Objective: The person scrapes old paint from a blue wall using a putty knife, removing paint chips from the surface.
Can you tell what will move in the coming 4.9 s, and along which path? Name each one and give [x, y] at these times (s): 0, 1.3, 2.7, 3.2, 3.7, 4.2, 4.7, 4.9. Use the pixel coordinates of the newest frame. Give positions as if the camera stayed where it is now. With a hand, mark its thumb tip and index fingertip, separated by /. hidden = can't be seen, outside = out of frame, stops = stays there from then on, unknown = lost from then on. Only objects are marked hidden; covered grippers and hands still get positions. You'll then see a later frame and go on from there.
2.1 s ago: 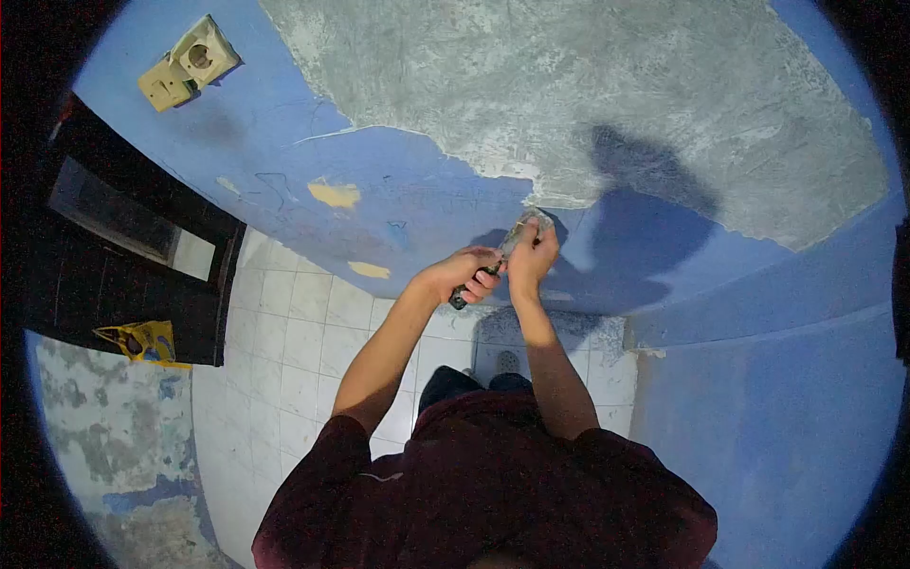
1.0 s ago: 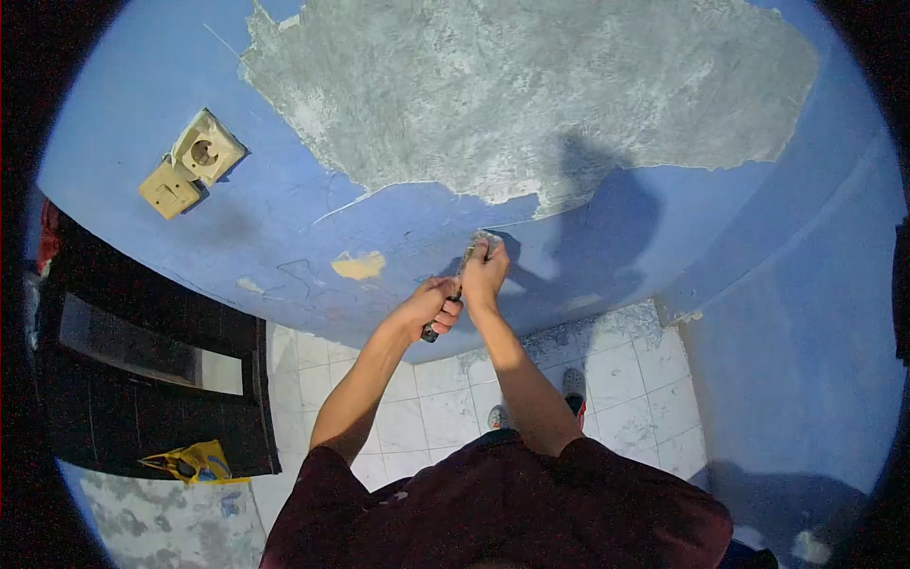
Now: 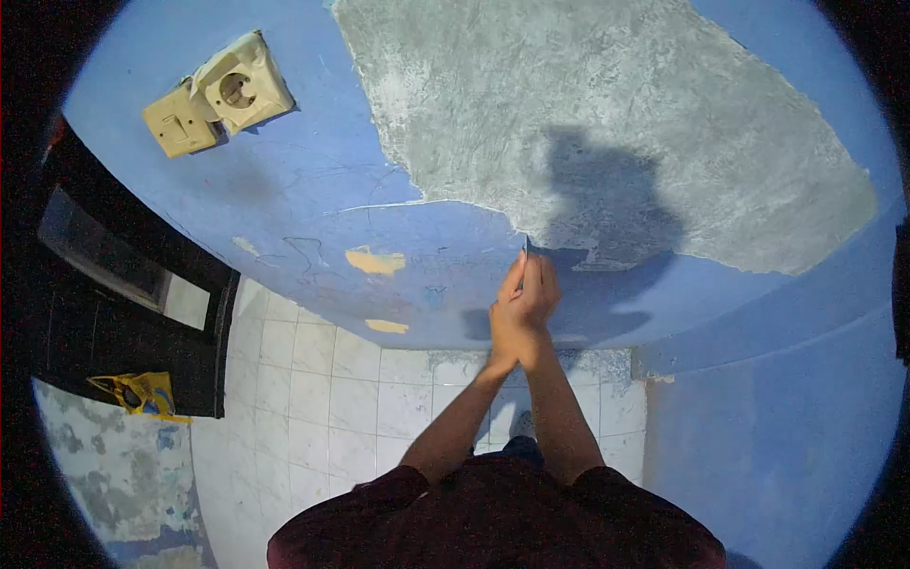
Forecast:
metal putty knife with black handle: [522, 273] [484, 306] [567, 308] [575, 305] [572, 307] [561, 304] stops
left hand: [544, 305]/[533, 282] [462, 325]/[455, 325] [564, 303]/[571, 306] [566, 298]/[577, 314] [566, 298]/[577, 317] [564, 298]/[572, 316] [557, 297]/[563, 313] [566, 293]/[572, 308]
right hand: [520, 257]/[520, 269] [513, 274]/[508, 292] [569, 285]/[560, 295] [570, 285]/[571, 297] [569, 283]/[569, 296] [562, 278]/[559, 289] [565, 276]/[559, 289] [567, 273]/[564, 286]

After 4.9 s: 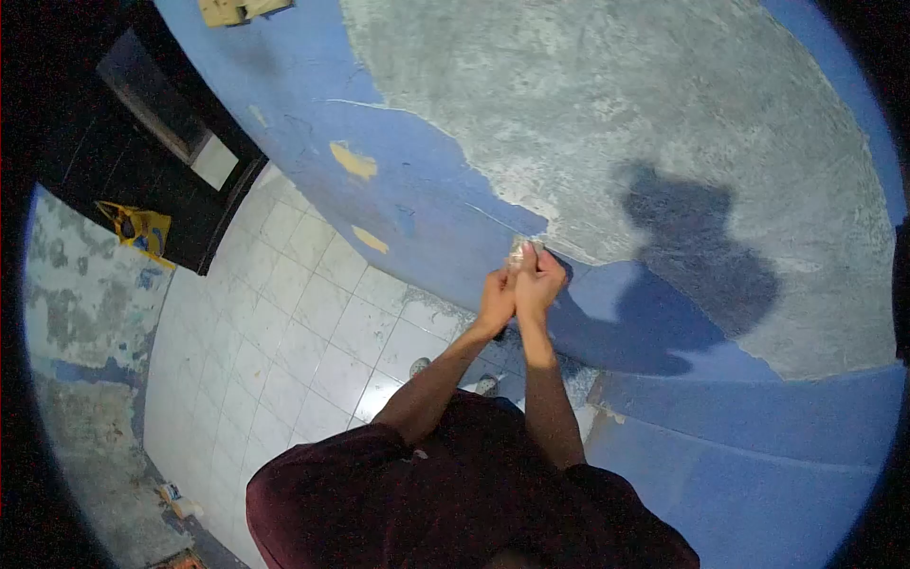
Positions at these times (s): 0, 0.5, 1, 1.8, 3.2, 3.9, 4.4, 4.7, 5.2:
metal putty knife with black handle: [516, 273] [525, 280] [511, 273] [500, 264] [493, 266] [494, 264] [495, 263] [495, 263] [504, 269]
left hand: [520, 263]/[523, 282] [515, 259]/[530, 281] [510, 260]/[512, 286] [505, 254]/[503, 273] [496, 251]/[494, 276] [495, 253]/[495, 273] [500, 250]/[502, 271] [497, 249]/[501, 272] [505, 248]/[511, 273]
right hand: [530, 243]/[523, 256] [536, 267]/[540, 276] [518, 248]/[512, 252] [511, 239]/[501, 242] [508, 237]/[504, 249] [507, 234]/[503, 250] [509, 235]/[507, 240] [509, 234]/[506, 242] [530, 264]/[537, 261]

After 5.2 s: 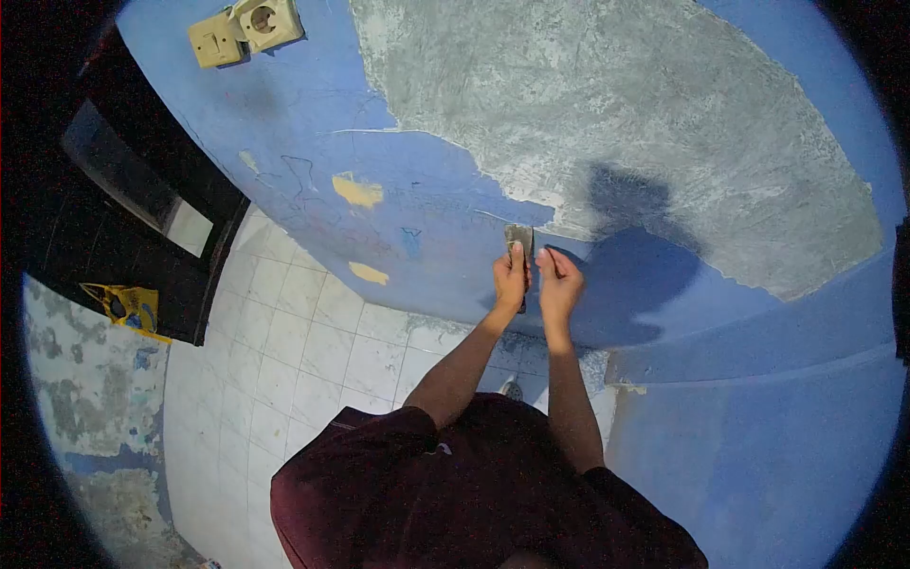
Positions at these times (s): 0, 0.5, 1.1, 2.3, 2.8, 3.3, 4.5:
metal putty knife with black handle: [519, 263] [520, 259] [496, 257] [495, 254] [502, 256] [498, 257] [488, 252]
left hand: [516, 244]/[525, 267] [513, 238]/[523, 263] [497, 246]/[495, 263] [495, 243]/[499, 263] [499, 240]/[505, 264] [493, 238]/[502, 264] [491, 240]/[494, 260]
right hand: [543, 252]/[546, 249] [565, 272]/[563, 273] [502, 234]/[499, 246] [504, 227]/[493, 233] [519, 235]/[519, 249] [536, 257]/[533, 262] [495, 223]/[485, 229]

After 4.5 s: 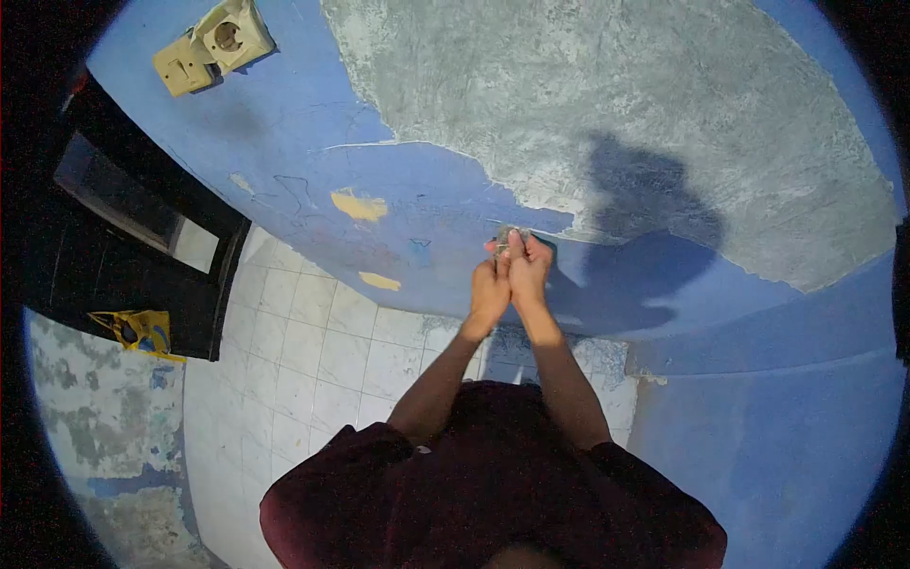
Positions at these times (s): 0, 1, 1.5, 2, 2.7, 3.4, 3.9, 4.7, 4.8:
metal putty knife with black handle: [503, 262] [494, 268] [493, 267] [494, 262] [486, 257] [496, 270] [485, 267] stops
left hand: [506, 249]/[510, 269] [494, 250]/[500, 273] [496, 254]/[502, 278] [493, 251]/[497, 275] [488, 249]/[489, 267] [495, 257]/[507, 279] [486, 256]/[489, 259] stops
right hand: [509, 231]/[499, 238] [507, 242]/[499, 249] [498, 235]/[488, 245] [498, 235]/[488, 240] [494, 232]/[483, 238] [498, 246]/[500, 260] [491, 236]/[487, 247] [491, 233]/[483, 236] [489, 234]/[480, 236]

